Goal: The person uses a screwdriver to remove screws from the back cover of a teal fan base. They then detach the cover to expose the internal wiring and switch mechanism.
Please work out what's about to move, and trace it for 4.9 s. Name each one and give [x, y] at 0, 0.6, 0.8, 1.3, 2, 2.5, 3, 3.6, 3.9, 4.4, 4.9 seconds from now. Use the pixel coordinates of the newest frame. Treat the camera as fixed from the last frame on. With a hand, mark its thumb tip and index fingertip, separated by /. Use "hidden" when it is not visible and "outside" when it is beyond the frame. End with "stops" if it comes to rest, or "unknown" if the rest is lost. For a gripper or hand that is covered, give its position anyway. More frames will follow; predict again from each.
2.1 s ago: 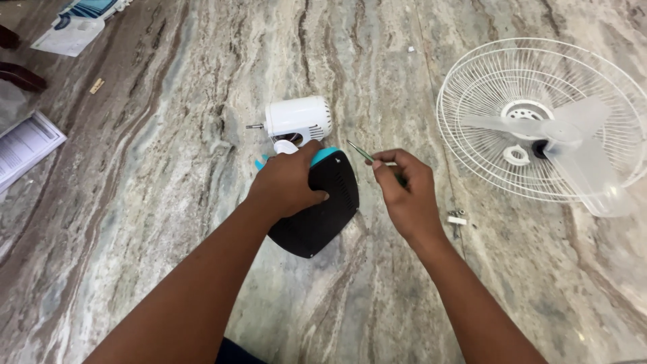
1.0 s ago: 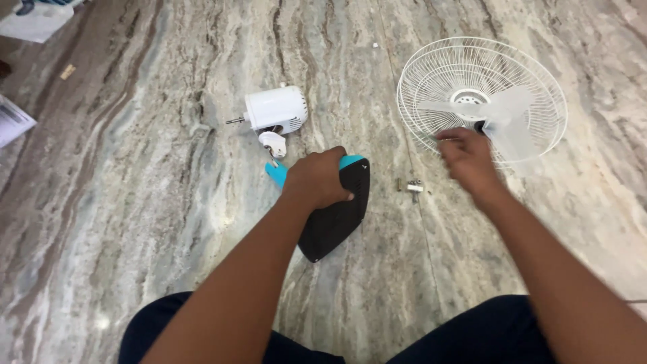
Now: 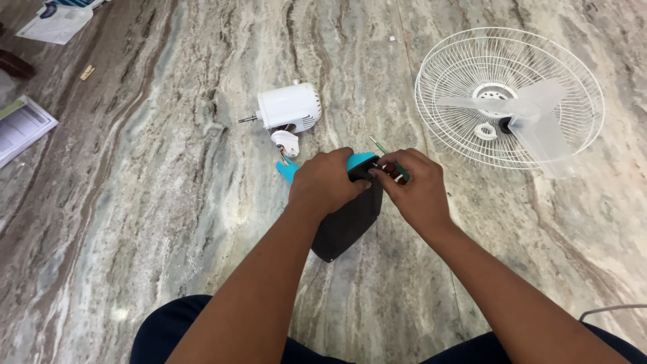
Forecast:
green screwdriver: [391, 160] [392, 160] [419, 149] [417, 165] [408, 165] [415, 163] [408, 168] [402, 166] [402, 164] [392, 158] [392, 161]
left hand: [368, 187]/[351, 170] [369, 186]/[352, 172] [369, 186]/[353, 169] [368, 180]/[349, 166] [368, 179]/[350, 157] [368, 178]/[351, 153] [368, 178]/[351, 153] [369, 176]/[350, 158] stops
right hand: [373, 172]/[380, 162] [377, 173]/[380, 162] [405, 144]/[397, 138] [419, 168]/[411, 165] [415, 164]/[405, 166] [413, 169]/[403, 159] [400, 173]/[394, 165] [400, 176]/[396, 173] [387, 169]/[392, 159] [376, 159]/[380, 155] [381, 164]/[387, 158]

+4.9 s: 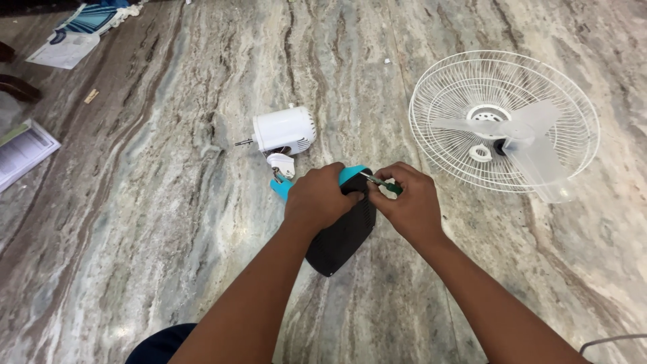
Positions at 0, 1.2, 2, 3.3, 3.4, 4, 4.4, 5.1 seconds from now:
teal fan base with black cover: [341, 220] [342, 219] [338, 216] [324, 182] [323, 181] [313, 168] [308, 159] [306, 152]
green screwdriver: [382, 183] [448, 204] [434, 194] [378, 232] [369, 238] [369, 235] [363, 218] [358, 212]
white fan motor housing: [284, 130] [284, 130] [284, 130] [280, 114] [279, 114] [272, 116] [271, 109] [271, 109]
left hand: [361, 199]/[344, 181] [358, 197]/[342, 171] [356, 196]/[340, 173] [343, 159]/[328, 136] [342, 157]/[325, 134] [322, 128]/[299, 103] [306, 219]/[267, 189] [313, 203]/[303, 194]
right hand: [371, 186]/[377, 180] [443, 217]/[444, 212] [424, 205]/[431, 204] [373, 239]/[378, 238] [361, 243]/[367, 240] [358, 240]/[364, 230] [368, 217]/[359, 212] [360, 218]/[360, 212]

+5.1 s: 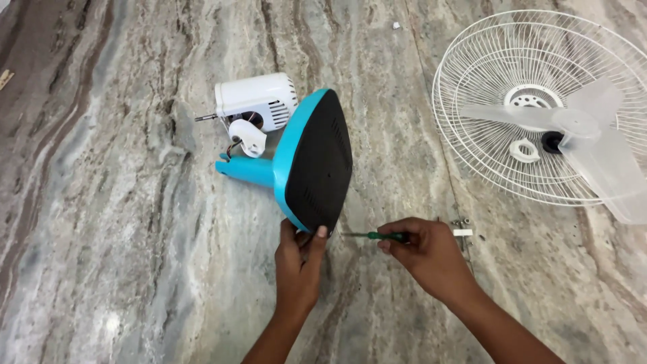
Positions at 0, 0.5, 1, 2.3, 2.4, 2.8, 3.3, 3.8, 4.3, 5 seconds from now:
teal fan base with black cover: [311, 162] [297, 153] [300, 152] [316, 166] [317, 168] stops
green screwdriver: [378, 236] [368, 236] [369, 237] [368, 261] [366, 261] [356, 257] [359, 259] [360, 262] [365, 267] [368, 264]
small silver screw: [330, 233] [330, 233] [330, 233] [336, 250] stops
left hand: [322, 228]/[307, 211] [302, 222]/[290, 202] [304, 220]/[295, 203] [318, 233]/[309, 229] [319, 233]/[310, 231] [322, 233]/[312, 228] [321, 233]/[313, 231] [322, 236]/[312, 230] stops
right hand: [382, 244]/[380, 234] [385, 235]/[378, 229] [386, 236]/[380, 230] [364, 266]/[363, 262] [365, 269]/[359, 256] [369, 268]/[362, 254] [360, 261]/[359, 260] [372, 276]/[358, 260] [366, 271]/[360, 267] [367, 270]/[364, 265]

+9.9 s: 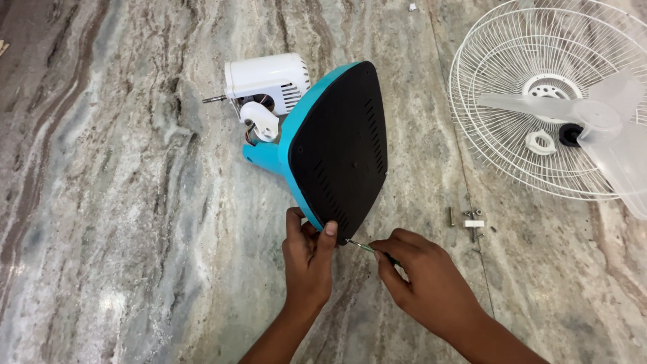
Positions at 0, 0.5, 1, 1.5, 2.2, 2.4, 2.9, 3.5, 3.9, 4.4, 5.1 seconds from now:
right hand: [381, 263]/[371, 249] [377, 266]/[368, 252] [385, 269]/[366, 250] [377, 265]/[376, 266] [383, 262]/[371, 248] [380, 262]/[366, 245] [375, 266]/[365, 249] [376, 264]/[367, 250] [375, 262]/[371, 257] [375, 262]/[373, 258] [376, 261]/[370, 250]

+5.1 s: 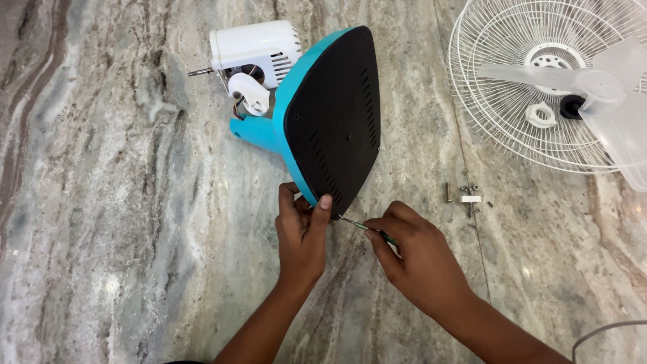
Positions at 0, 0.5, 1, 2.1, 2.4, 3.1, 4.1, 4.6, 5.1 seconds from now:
teal fan base with black cover: [327, 122] [327, 122] [344, 132] [269, 124] [242, 123] [278, 121] [297, 128] [303, 135] [305, 136]
green screwdriver: [371, 231] [372, 224] [390, 226] [498, 189] [508, 182] [433, 182] [428, 185] [416, 180] [405, 177]
small silver screw: [340, 215] [343, 215] [363, 226] hidden hidden hidden hidden hidden hidden
left hand: [326, 196]/[317, 191] [328, 195]/[318, 190] [352, 207]/[341, 199] [236, 194]/[250, 176] [208, 197]/[238, 181] [285, 179]/[278, 171] [303, 188]/[298, 180] [307, 190]/[311, 188] [309, 190]/[314, 190]
right hand: [371, 237]/[364, 226] [376, 232]/[376, 226] [365, 236]/[371, 225] [495, 209]/[499, 206] [495, 202]/[502, 194] [423, 185]/[418, 173] [420, 183]/[414, 180] [418, 195]/[408, 173] [438, 203]/[408, 173]

